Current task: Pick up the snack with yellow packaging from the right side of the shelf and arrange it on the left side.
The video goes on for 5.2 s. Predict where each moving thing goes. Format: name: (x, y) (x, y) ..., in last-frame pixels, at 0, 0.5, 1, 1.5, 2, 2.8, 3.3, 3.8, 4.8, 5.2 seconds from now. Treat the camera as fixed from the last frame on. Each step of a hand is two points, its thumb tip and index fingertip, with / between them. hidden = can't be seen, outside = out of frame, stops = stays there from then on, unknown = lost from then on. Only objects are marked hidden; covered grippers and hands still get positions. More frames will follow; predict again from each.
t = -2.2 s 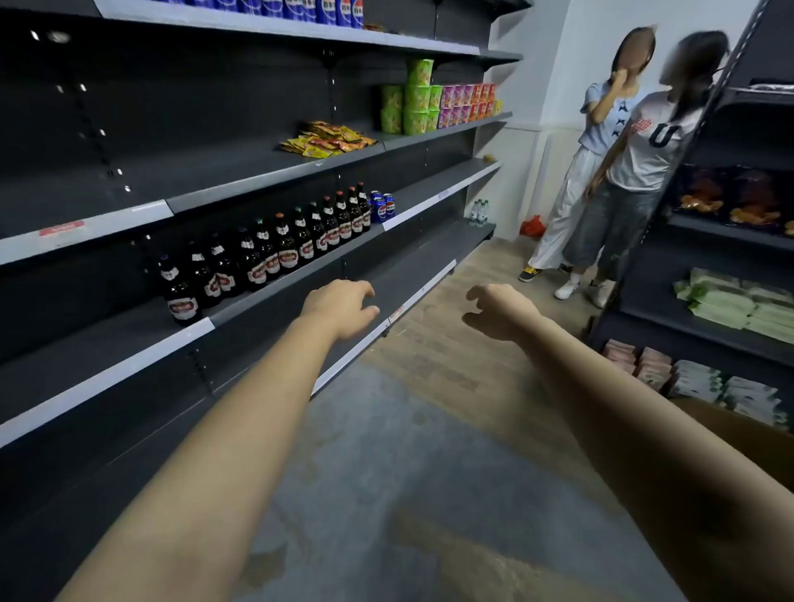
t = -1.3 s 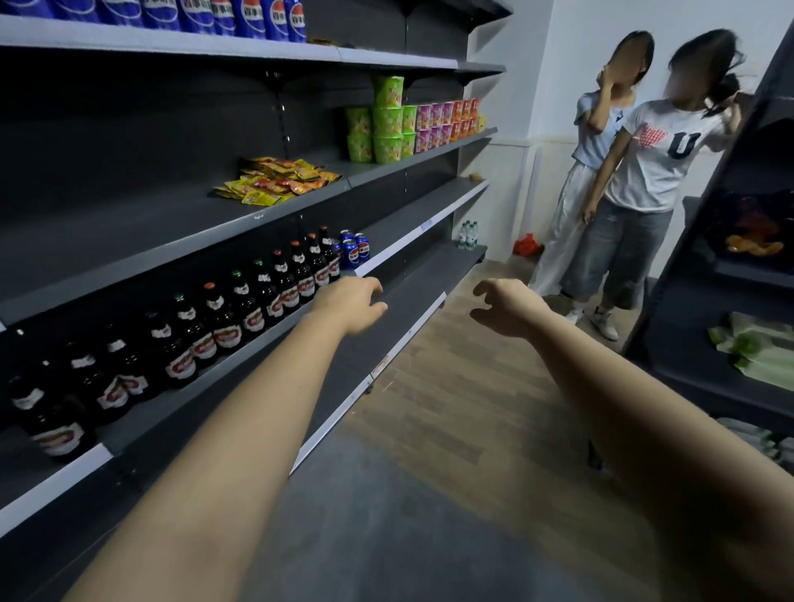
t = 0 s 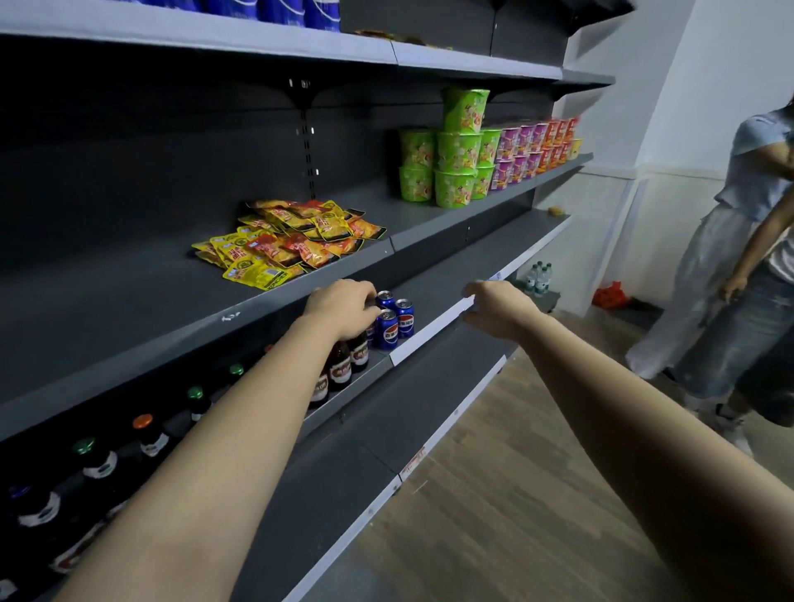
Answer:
yellow snack packet: (331, 225) (331, 225) (331, 225) (331, 225) (331, 225) (331, 228) (341, 221) (334, 193) (308, 214) (291, 211)
yellow snack packet: hidden hidden hidden (332, 210) (332, 210) (332, 210) (332, 210) (332, 215) (332, 227) (319, 219)
left hand: (378, 305)/(372, 292) (375, 249)/(368, 240) (322, 226)/(314, 218) (308, 216)/(299, 209) (314, 222)/(303, 216) (308, 222)/(298, 216) (314, 221)/(304, 215) (331, 197)/(330, 198) (310, 212)/(295, 219) (289, 212)/(276, 210)
right hand: (464, 313)/(464, 293) (441, 248)/(439, 234) (374, 231)/(376, 225) (347, 221)/(348, 214) (343, 223)/(351, 225) (327, 238)/(341, 223) (337, 223)/(350, 224) (339, 201)/(346, 197) (334, 222)/(342, 215) (326, 210)/(329, 207)

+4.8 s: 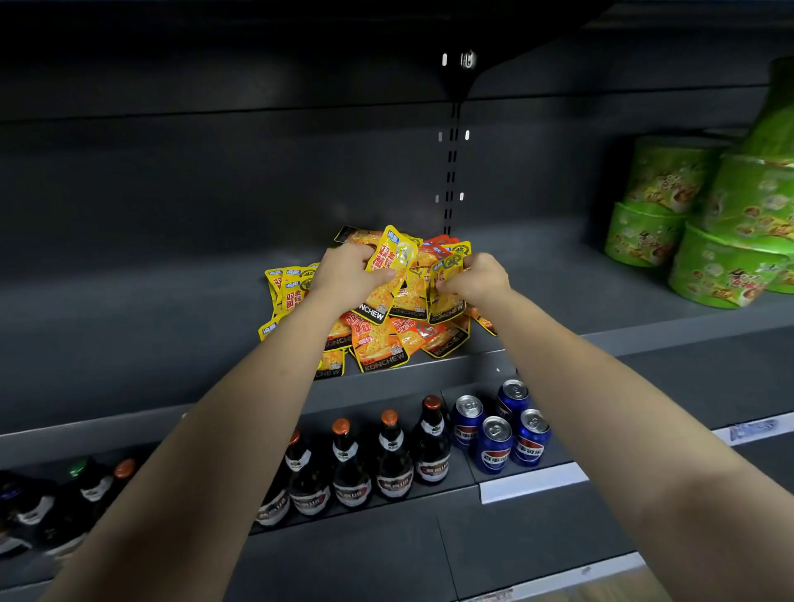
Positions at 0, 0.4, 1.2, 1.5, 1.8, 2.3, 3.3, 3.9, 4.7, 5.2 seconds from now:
yellow snack packet: (386, 273) (358, 266) (43, 372) outside outside outside outside outside outside outside
yellow snack packet: (448, 283) (428, 273) (132, 354) outside outside outside outside outside outside outside
left hand: (393, 269)/(374, 273) (356, 267)/(345, 257) (11, 379)/(5, 368) outside outside outside outside outside outside outside
right hand: (436, 286)/(461, 273) (421, 270)/(435, 263) (167, 331)/(170, 315) (70, 349)/(73, 332) (24, 340)/(34, 324) (18, 295)/(27, 281) outside outside outside outside

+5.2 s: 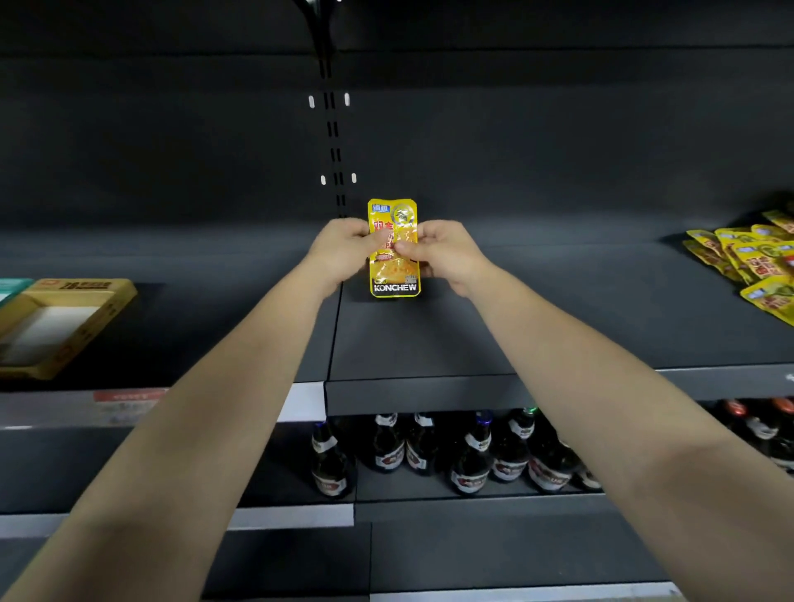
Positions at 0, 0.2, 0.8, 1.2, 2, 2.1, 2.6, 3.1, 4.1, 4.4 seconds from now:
yellow snack packet: (395, 248) (400, 274) (389, 289) (393, 287) (389, 291) (388, 289) (388, 289) (388, 288) (380, 293) (383, 296)
yellow snack packet: (381, 260) (381, 260) (381, 260) (381, 260) (381, 260) (381, 260) (389, 249) (384, 242) (379, 250) (382, 253)
left hand: (386, 232)/(386, 243) (362, 253)/(352, 261) (352, 265)/(343, 267) (355, 268)/(347, 270) (359, 271)/(353, 270) (360, 271)/(356, 270) (395, 294)/(378, 262) (390, 299)/(384, 264) (389, 294)/(379, 259) (385, 286)/(376, 261)
right hand: (394, 249)/(395, 244) (398, 268)/(406, 263) (392, 280)/(409, 279) (398, 277)/(410, 277) (392, 285)/(412, 276) (392, 285)/(414, 276) (413, 260)/(416, 259) (404, 252)/(404, 247) (389, 267)/(400, 256) (405, 268)/(408, 259)

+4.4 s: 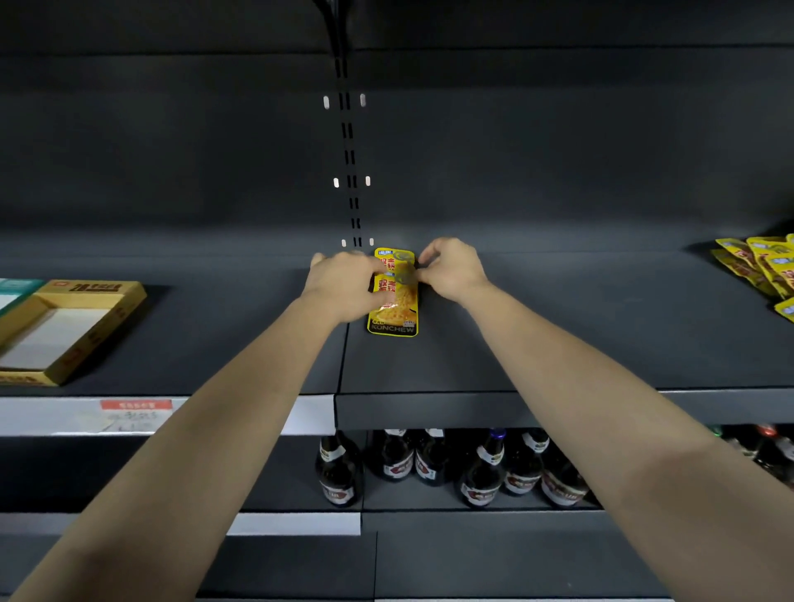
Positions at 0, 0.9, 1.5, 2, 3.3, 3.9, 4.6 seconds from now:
yellow snack packet: (395, 305) (412, 304) stops
left hand: (396, 294)/(387, 267) outside outside outside outside outside outside
right hand: (417, 275)/(420, 266) outside outside outside outside outside outside

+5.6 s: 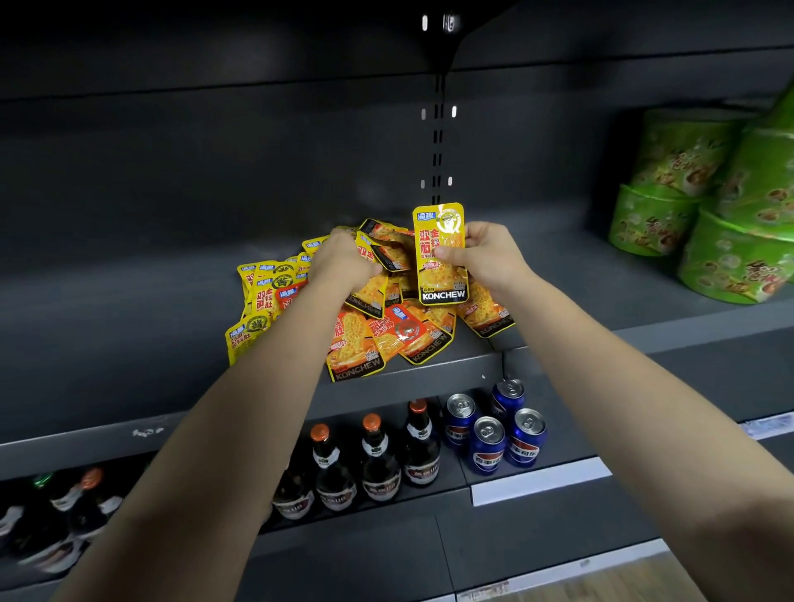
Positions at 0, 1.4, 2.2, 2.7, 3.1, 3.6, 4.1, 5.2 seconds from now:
yellow snack packet: (440, 254) (357, 282) (42, 422) outside outside outside outside outside
yellow snack packet: (368, 282) (242, 292) outside outside outside outside outside outside
left hand: (377, 265)/(344, 241) (211, 296)/(219, 284) outside outside outside outside outside outside
right hand: (434, 255)/(438, 246) (349, 286)/(368, 277) (32, 429)/(30, 421) outside outside outside outside outside

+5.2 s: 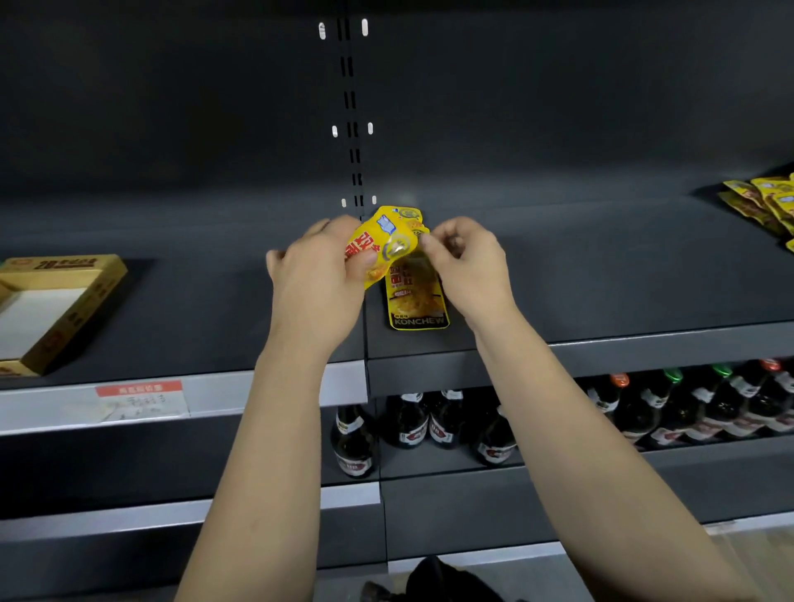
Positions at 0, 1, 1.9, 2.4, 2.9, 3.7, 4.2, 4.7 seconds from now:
yellow snack packet: (380, 246) (419, 302) (445, 316) (445, 316) hidden hidden hidden hidden
left hand: (367, 244)/(363, 235) (363, 286)/(359, 269) (465, 268)/(462, 247) (737, 276)/(729, 252) outside outside outside outside
right hand: (421, 239)/(427, 245) (416, 296)/(429, 267) (500, 285)/(508, 265) (767, 292)/(772, 265) outside outside outside outside

